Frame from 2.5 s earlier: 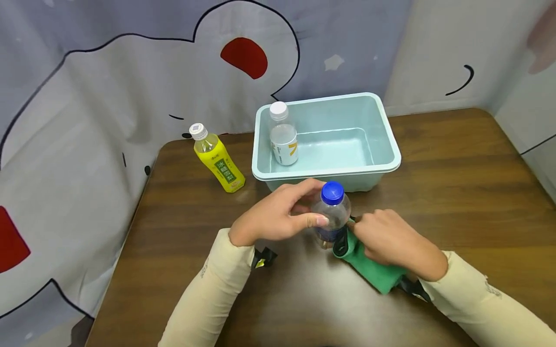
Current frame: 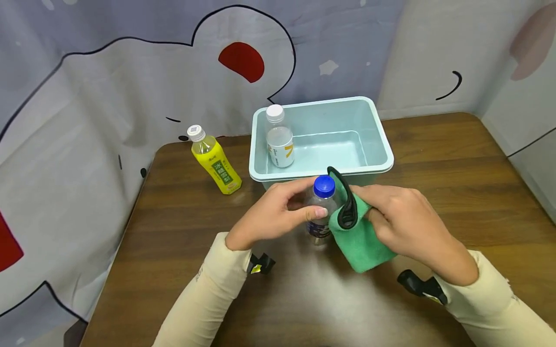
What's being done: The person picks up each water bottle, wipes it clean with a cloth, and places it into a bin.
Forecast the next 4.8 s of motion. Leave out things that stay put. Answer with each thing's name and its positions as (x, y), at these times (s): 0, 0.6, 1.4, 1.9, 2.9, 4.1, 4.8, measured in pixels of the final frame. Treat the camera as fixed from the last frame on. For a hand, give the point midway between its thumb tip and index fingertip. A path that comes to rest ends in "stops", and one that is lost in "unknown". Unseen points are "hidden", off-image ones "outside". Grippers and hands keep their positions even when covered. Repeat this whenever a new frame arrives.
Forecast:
clear Pepsi bottle with blue cap: (321, 212) (315, 213) (325, 213) (324, 212) (325, 212) (325, 216) (309, 199)
green cloth with black trim: (355, 229) (345, 223) (352, 264) (360, 255) (356, 218) (356, 248) (372, 229)
left hand: (324, 198) (318, 198) (325, 200) (315, 197) (324, 202) (330, 208) (313, 196)
right hand: (353, 196) (350, 196) (349, 238) (356, 227) (348, 192) (355, 223) (382, 212)

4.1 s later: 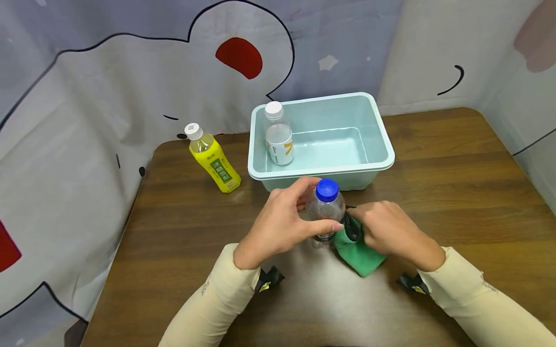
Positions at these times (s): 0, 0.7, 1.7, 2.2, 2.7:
clear Pepsi bottle with blue cap: (325, 215) (309, 199) (310, 178) (312, 168) hidden
green cloth with black trim: (357, 247) (373, 228) (379, 227) (380, 226) hidden
left hand: (330, 207) (313, 195) (314, 174) (319, 164) unknown
right hand: (356, 222) (383, 210) (385, 212) (387, 213) unknown

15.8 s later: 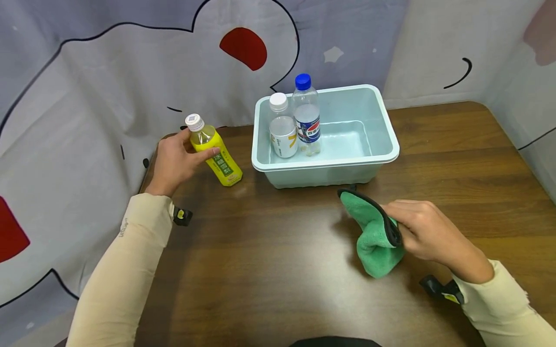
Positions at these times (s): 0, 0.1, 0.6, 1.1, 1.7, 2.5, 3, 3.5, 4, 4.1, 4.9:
green cloth with black trim: (377, 233) (377, 234) (377, 234) (378, 234) (378, 233) (380, 232) (377, 228) (371, 220) (370, 213) (369, 212) (364, 204)
yellow drink bottle with white cap: (215, 152) (216, 154) (218, 156) (219, 163) (225, 171) (238, 179) (250, 185) (267, 187) (286, 191) (289, 192) (318, 196)
left hand: (209, 145) (210, 145) (211, 147) (212, 153) (217, 163) (229, 174) (242, 179) (261, 181) (281, 186) (285, 186) (317, 190)
right hand: (379, 215) (380, 215) (380, 215) (381, 215) (380, 214) (383, 215) (383, 212) (378, 207) (377, 202) (376, 201) (373, 195)

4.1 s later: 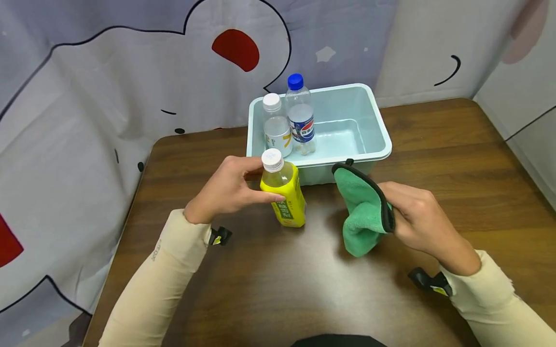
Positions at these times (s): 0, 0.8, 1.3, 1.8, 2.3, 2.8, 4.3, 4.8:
green cloth with black trim: (363, 209) (358, 201) (353, 193) (345, 199) (341, 206) (346, 211) (365, 244) (363, 208)
yellow drink bottle with white cap: (284, 191) (312, 194) (319, 196) (319, 197) (316, 198) (317, 199) (325, 198) (326, 199)
left hand: (280, 186) (311, 189) (320, 192) stops
right hand: (369, 198) (366, 192) (359, 181) (346, 175) (347, 178) (353, 184) (352, 218) (364, 180)

